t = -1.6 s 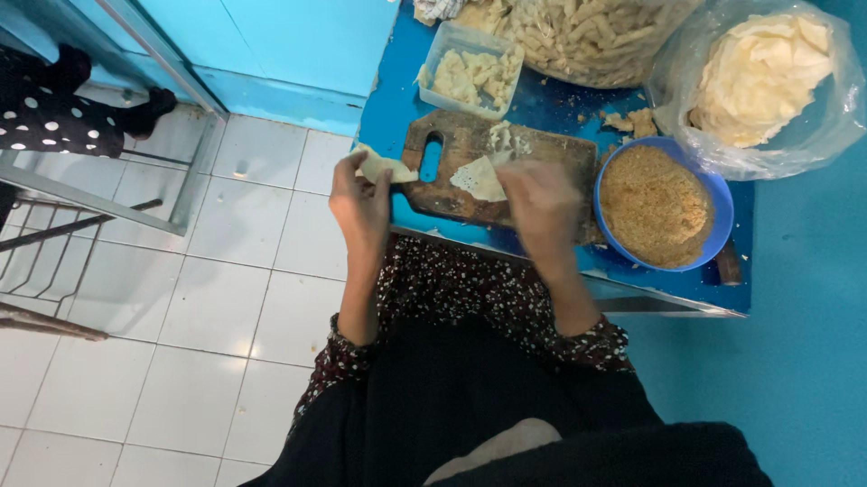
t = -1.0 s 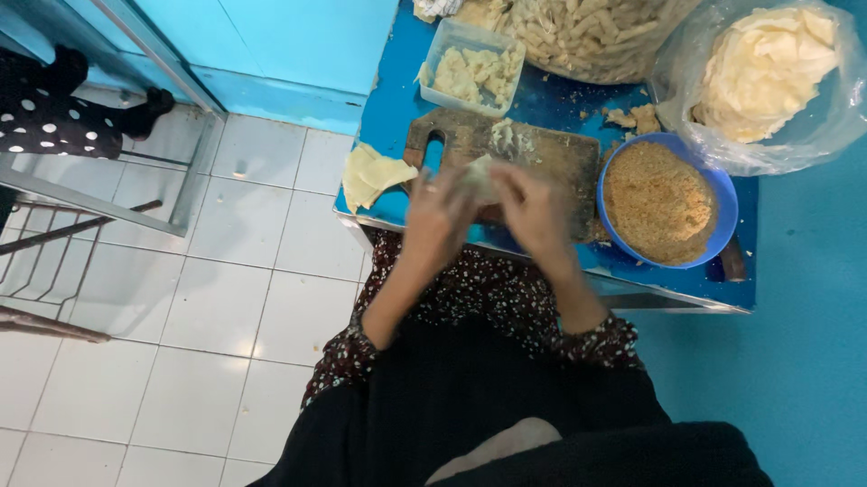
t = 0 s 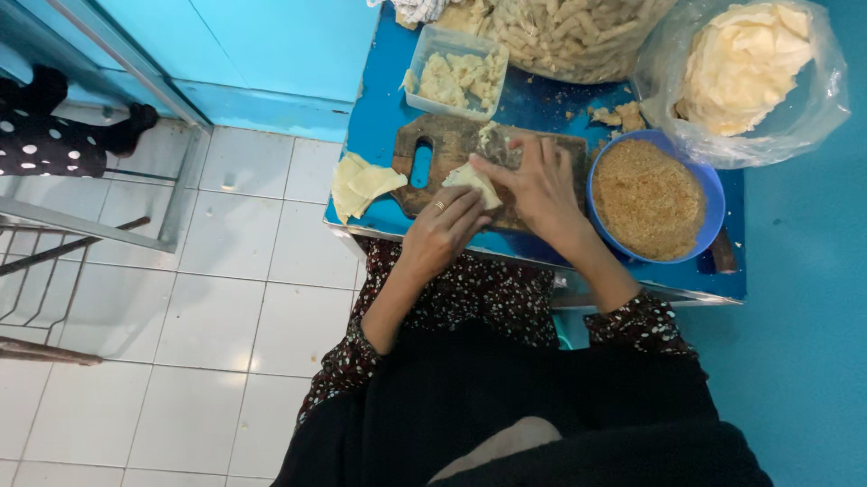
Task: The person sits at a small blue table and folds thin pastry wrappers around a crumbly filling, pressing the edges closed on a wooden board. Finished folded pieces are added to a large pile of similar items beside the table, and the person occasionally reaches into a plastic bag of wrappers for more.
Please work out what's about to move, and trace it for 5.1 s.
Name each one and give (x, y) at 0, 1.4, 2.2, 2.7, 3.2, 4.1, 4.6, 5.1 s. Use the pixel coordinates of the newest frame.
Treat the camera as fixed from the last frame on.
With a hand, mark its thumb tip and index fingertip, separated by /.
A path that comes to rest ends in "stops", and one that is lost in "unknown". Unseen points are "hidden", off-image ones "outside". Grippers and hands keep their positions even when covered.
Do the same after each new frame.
left hand: (484, 219)/(480, 202) (442, 200)/(436, 196) (457, 190)/(457, 181) (463, 196)/(461, 181) (454, 201)/(454, 193) (458, 188)/(454, 182) (462, 189)/(459, 180) (464, 180)/(459, 176)
right hand: (504, 187)/(475, 162) (497, 192)/(509, 172) (497, 196)/(498, 185) (492, 197)/(495, 184) (481, 204)/(483, 193) (476, 194)/(479, 184) (477, 187)/(481, 181) (477, 185)/(483, 174)

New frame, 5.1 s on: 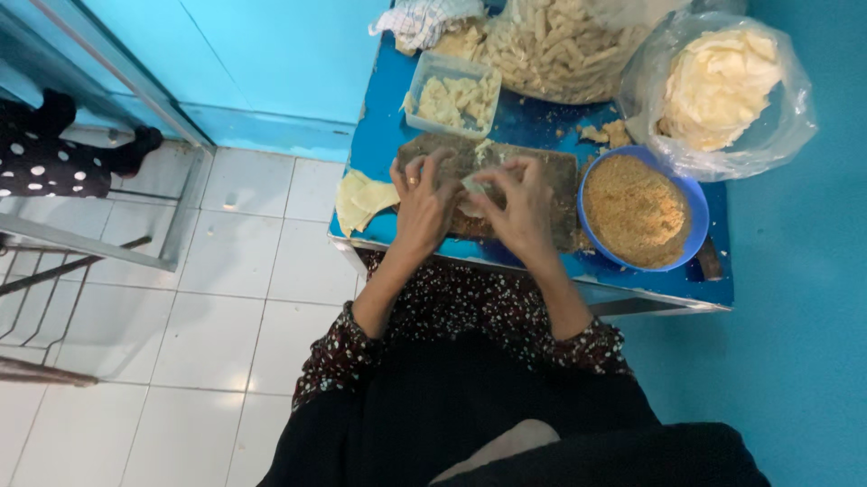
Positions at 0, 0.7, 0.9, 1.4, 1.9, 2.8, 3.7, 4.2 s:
thin pastry wrapper: (473, 184) (473, 179) (468, 176) (472, 169) (488, 190) (473, 220) (470, 214) (473, 210)
left hand: (461, 194)/(457, 190) (462, 202)/(452, 180) (462, 201)/(451, 180) (462, 202)/(444, 172) (479, 208)/(471, 183) (461, 218)/(464, 210) (464, 218)/(465, 210) (459, 212)/(462, 204)
right hand: (474, 199)/(479, 189) (473, 168)/(490, 156) (477, 181)/(485, 168) (480, 175)/(487, 166) (495, 202)/(491, 188) (490, 224)/(484, 216) (480, 216)/(483, 208) (468, 221)/(475, 183)

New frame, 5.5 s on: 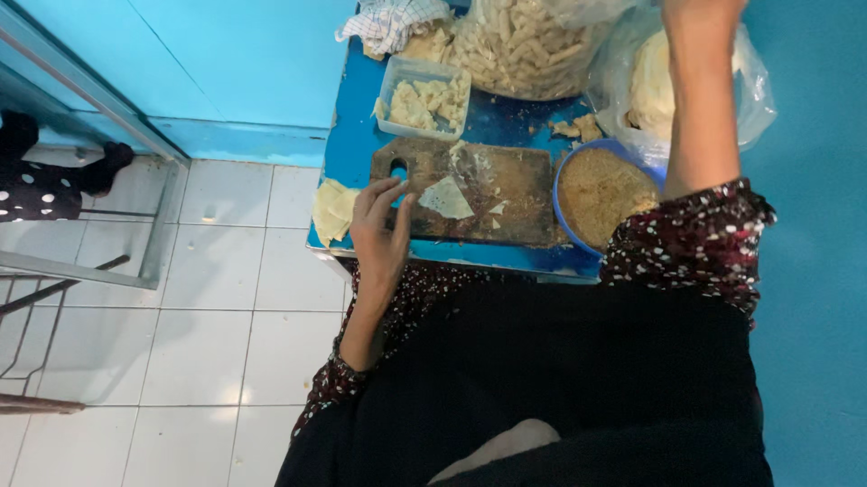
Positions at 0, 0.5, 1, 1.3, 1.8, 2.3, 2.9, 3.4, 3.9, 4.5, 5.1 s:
left hand: (410, 198)/(403, 185) (427, 202)/(412, 196) (433, 200)/(427, 195) (420, 199)/(425, 183) (435, 200)/(443, 169) (436, 201)/(441, 174) (438, 200)/(437, 192) (441, 194)/(436, 186) (442, 196)/(439, 188) stops

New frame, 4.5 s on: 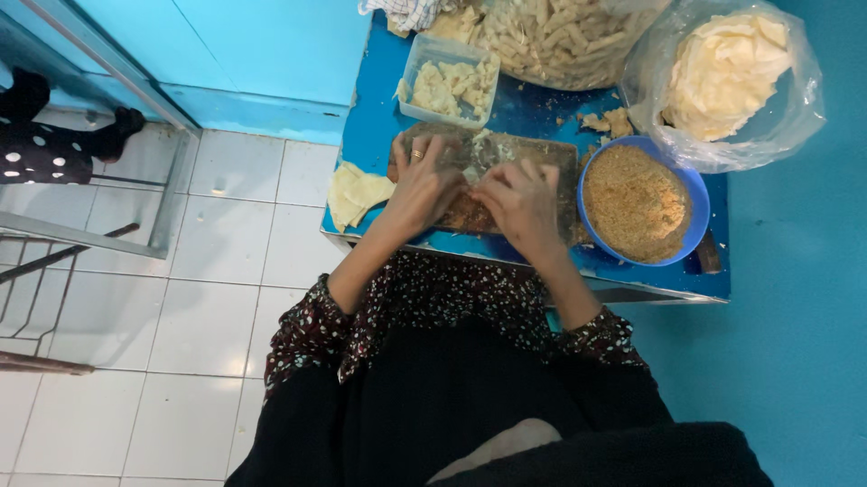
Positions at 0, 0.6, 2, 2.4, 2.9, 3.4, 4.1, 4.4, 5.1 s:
thin pastry wrapper: (471, 176) (472, 174) (468, 168) (470, 177) (477, 198) (465, 201) (443, 207) (423, 202) (434, 213)
left hand: (461, 189)/(460, 182) (463, 187)/(460, 178) (436, 164)/(439, 151) (440, 172)/(440, 159) (463, 207)/(470, 189) (461, 209)/(454, 196) (436, 212)/(431, 204) (418, 208)/(417, 197) (434, 219)/(408, 184)
right hand: (473, 195)/(478, 188) (475, 195)/(480, 189) (472, 170)/(480, 162) (477, 187)/(482, 180) (491, 194)/(479, 192) (477, 208)/(468, 190) (479, 185)/(470, 175) (531, 158)/(496, 142) (482, 204)/(455, 200)

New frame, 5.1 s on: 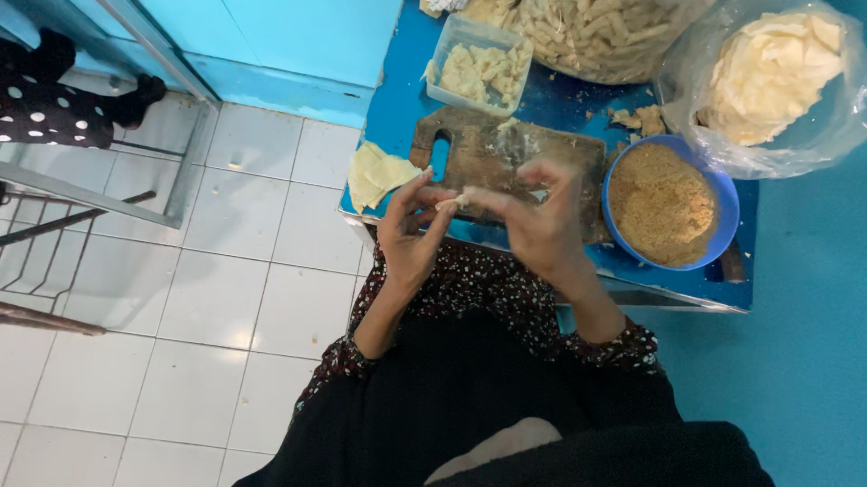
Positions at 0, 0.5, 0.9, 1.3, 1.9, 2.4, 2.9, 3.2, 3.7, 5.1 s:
thin pastry wrapper: (452, 202) (463, 200) (458, 203) (472, 203) (482, 206) (486, 207) (489, 208) (488, 208) (489, 201) hidden
left hand: (452, 208)/(428, 170) (457, 209)/(437, 170) (461, 209)/(445, 173) (469, 213)/(454, 174) (474, 214)/(475, 196) (470, 213)/(476, 195) (483, 222)/(481, 199) (481, 223)/(479, 198) (480, 216)/(478, 192) (446, 197)/(441, 171)
right hand: (502, 196)/(476, 189) (518, 195)/(482, 194) (515, 203)/(485, 197) (518, 204)/(495, 190) (503, 206)/(520, 167) (509, 203)/(522, 166) (508, 199)/(524, 164) (512, 203)/(529, 161) (502, 207)/(515, 155) (699, 44)/(729, 61)

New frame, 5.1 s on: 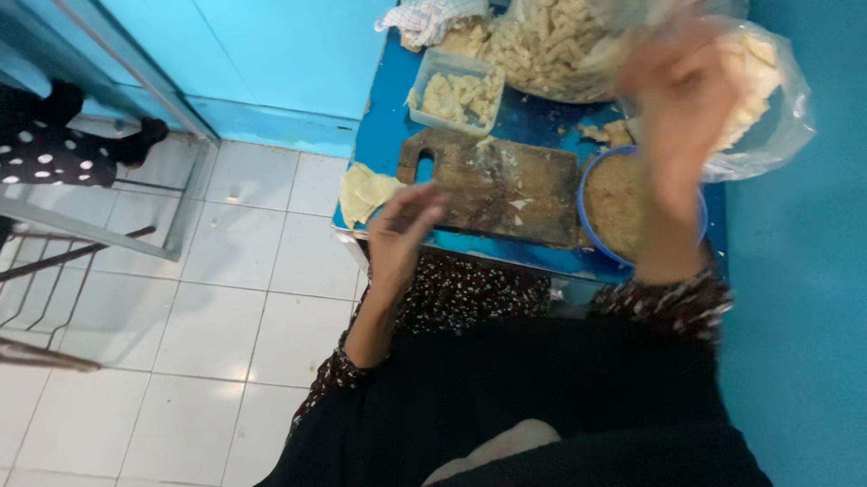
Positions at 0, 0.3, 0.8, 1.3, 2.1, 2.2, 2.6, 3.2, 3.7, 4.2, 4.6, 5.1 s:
thin pastry wrapper: hidden hidden (388, 176) (450, 164) (462, 164) (448, 169) (440, 183) (461, 181) (460, 205) (467, 195) (490, 211) (475, 203)
left hand: (432, 211)/(427, 187) (328, 192)/(324, 184) (352, 202)/(343, 189) (424, 195)/(411, 174) (462, 168)/(457, 149) (452, 166)/(451, 149) (436, 178)/(442, 164) (449, 184)/(442, 155) (448, 198)/(446, 181) (445, 202)/(433, 176) (469, 221)/(467, 193) (473, 216)/(458, 185)

